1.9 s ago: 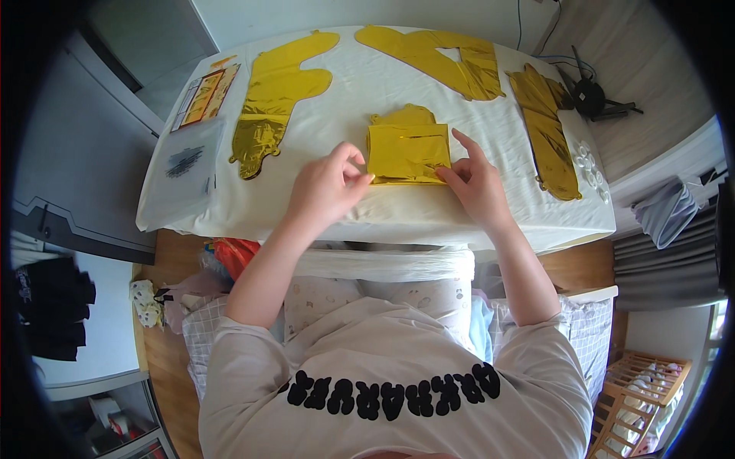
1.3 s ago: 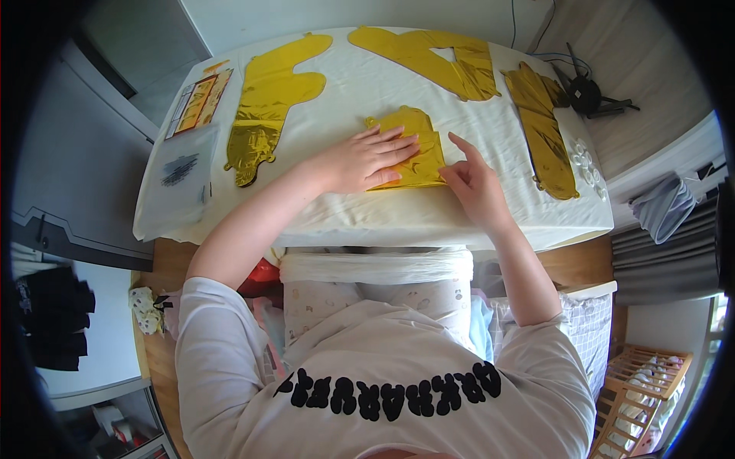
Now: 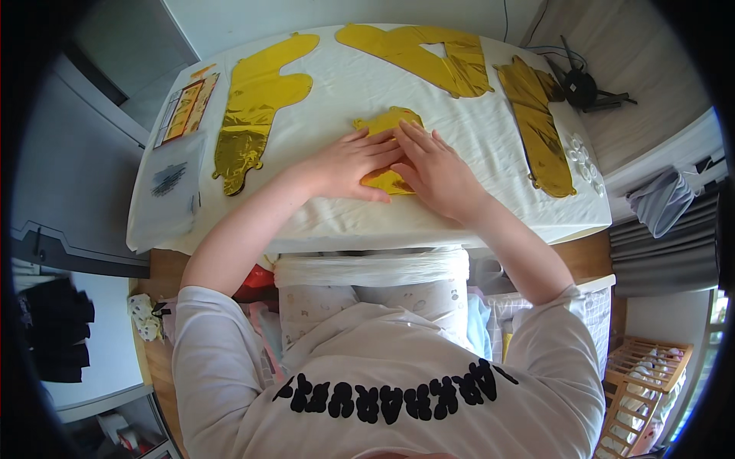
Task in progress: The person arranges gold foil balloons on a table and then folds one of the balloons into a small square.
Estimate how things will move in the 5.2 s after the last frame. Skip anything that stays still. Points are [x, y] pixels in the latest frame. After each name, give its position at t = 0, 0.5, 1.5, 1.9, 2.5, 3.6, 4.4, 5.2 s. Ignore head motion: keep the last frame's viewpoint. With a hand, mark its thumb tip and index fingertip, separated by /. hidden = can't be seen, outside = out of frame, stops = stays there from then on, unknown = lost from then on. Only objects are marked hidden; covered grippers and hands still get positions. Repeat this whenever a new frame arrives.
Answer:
folded gold foil balloon: [394, 154] [388, 155] [387, 156] [382, 187] [394, 213] [401, 193] stops
left hand: [387, 202]/[401, 149] [362, 202]/[375, 141] [343, 231]/[366, 195] [375, 244]/[388, 208] [356, 249]/[371, 217] unknown
right hand: [398, 167]/[400, 127] [390, 173]/[399, 130] [386, 183]/[398, 130] [398, 198]/[391, 157] [433, 227]/[432, 197] [443, 173]/[429, 161] [417, 160]/[420, 143] [425, 162]/[420, 131]

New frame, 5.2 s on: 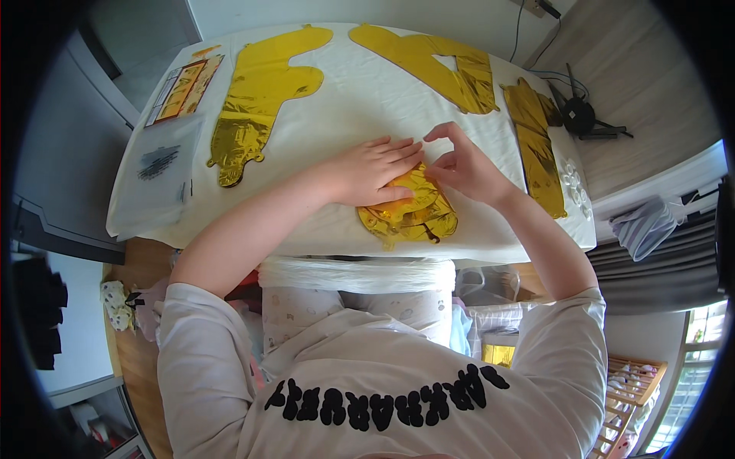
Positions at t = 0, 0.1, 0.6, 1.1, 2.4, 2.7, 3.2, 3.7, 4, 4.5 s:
folded gold foil balloon: [405, 202] [408, 202] [403, 203] [406, 204] [394, 191] [395, 188] stops
right hand: [432, 174]/[430, 142] [438, 173]/[432, 149] [437, 188]/[426, 175] [437, 189]/[427, 180] [414, 177]/[413, 164] [414, 176]/[423, 161] [434, 196]/[429, 178] [445, 180]/[438, 168] [424, 176]/[430, 177] [426, 195]/[423, 185]

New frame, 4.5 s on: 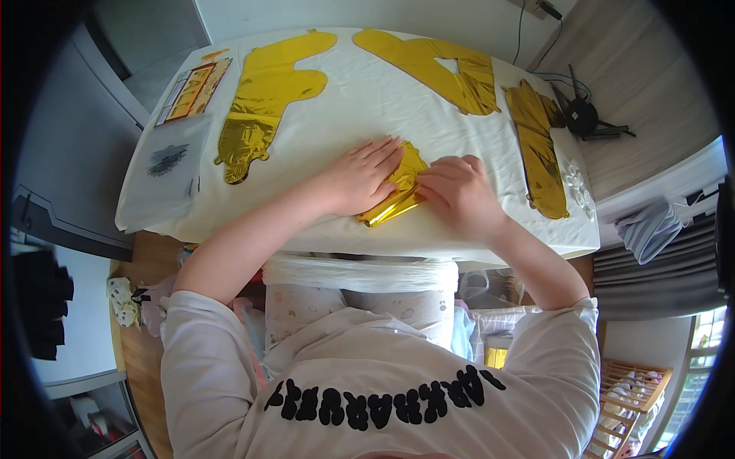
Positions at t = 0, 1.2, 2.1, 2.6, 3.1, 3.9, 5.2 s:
folded gold foil balloon: [392, 184] [396, 202] [395, 203] [395, 196] [397, 195] [398, 194] [392, 199]
left hand: [392, 185]/[397, 151] [401, 186]/[422, 157] [390, 175]/[427, 155] [383, 224]/[394, 200] [381, 254]/[387, 207] [383, 252]/[388, 207] [407, 215]/[418, 163]
right hand: [424, 194]/[421, 183] [414, 232]/[406, 214] [411, 192]/[410, 180] [406, 190]/[404, 182] [419, 205]/[424, 175] [409, 228]/[409, 207] [420, 214]/[410, 202]

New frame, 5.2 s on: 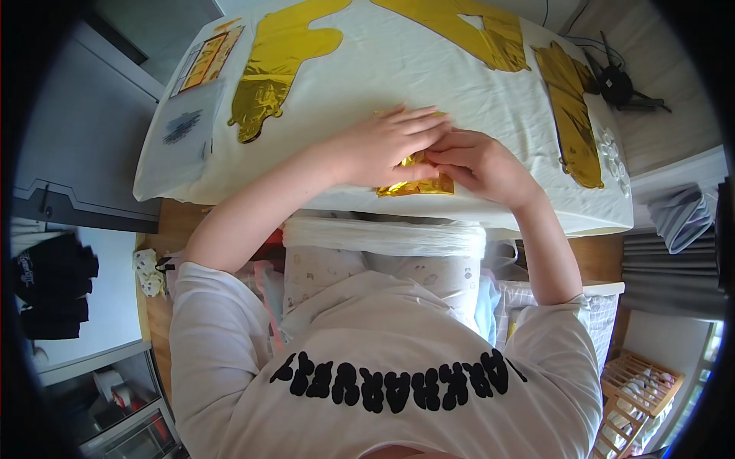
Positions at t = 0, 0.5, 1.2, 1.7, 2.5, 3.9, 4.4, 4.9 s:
left hand: [430, 172]/[442, 117] [426, 164]/[438, 119] [420, 144]/[436, 112] [417, 140]/[437, 110] unknown
right hand: [445, 171]/[434, 158] [427, 199]/[431, 187] [405, 178]/[411, 174] [394, 187]/[401, 173] [415, 161]/[418, 155] [429, 203]/[427, 187] [428, 198]/[426, 189] [423, 199]/[418, 182]

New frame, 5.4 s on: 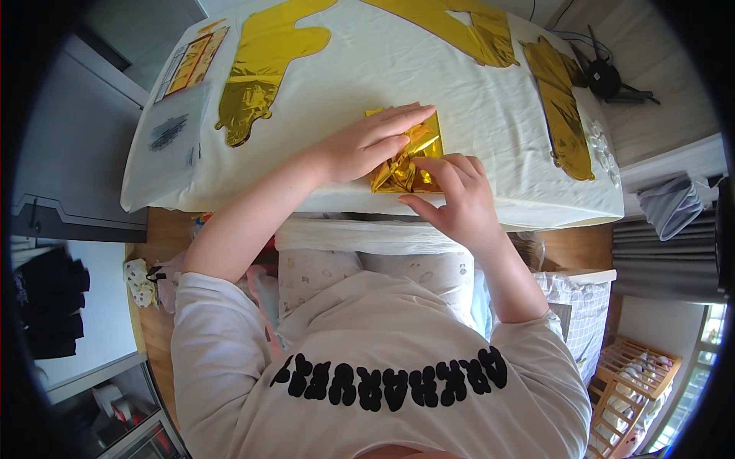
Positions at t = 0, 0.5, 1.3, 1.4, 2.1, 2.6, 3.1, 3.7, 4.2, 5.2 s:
left hand: [407, 140]/[429, 110] [415, 160]/[432, 115] [410, 153]/[434, 116] [409, 152]/[434, 117] unknown
right hand: [413, 191]/[419, 174] [398, 199]/[396, 188] [410, 195]/[400, 183] [412, 190]/[404, 178] [406, 188]/[403, 179] [397, 200]/[396, 183] [398, 185]/[397, 178] [414, 160]/[419, 145] [422, 166]/[418, 160] [438, 201]/[436, 191]

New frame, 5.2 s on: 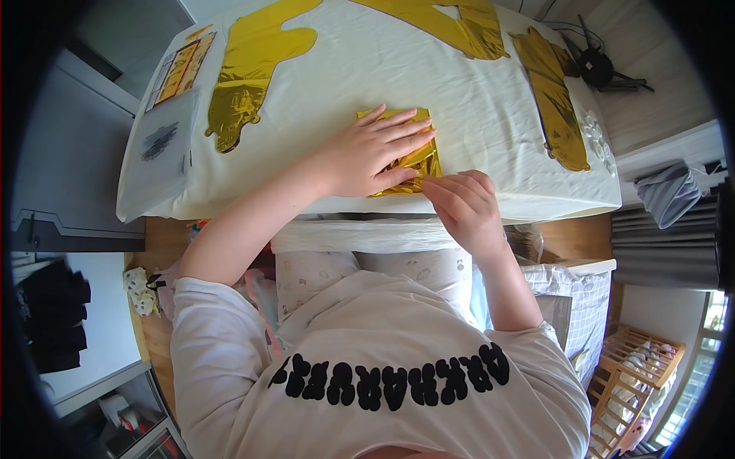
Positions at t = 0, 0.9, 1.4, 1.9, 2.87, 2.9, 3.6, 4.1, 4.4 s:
folded gold foil balloon: [399, 153] [400, 154] [398, 155] [399, 156] [401, 154] [400, 154] [395, 174] [400, 120] [408, 135]
left hand: [413, 175]/[433, 131] [396, 210]/[432, 134] [395, 210]/[430, 137] [391, 204]/[430, 136] [391, 194]/[429, 130] [392, 197]/[429, 130] [380, 186]/[412, 166] [392, 64]/[379, 49] [407, 147]/[423, 97]
right hand: [431, 197]/[428, 188] [443, 196]/[445, 190] [438, 202]/[434, 195] [433, 205]/[417, 187] [415, 193]/[409, 181] [414, 194]/[408, 180] [420, 208]/[412, 193] [425, 96]/[421, 96] [422, 106]/[422, 105]

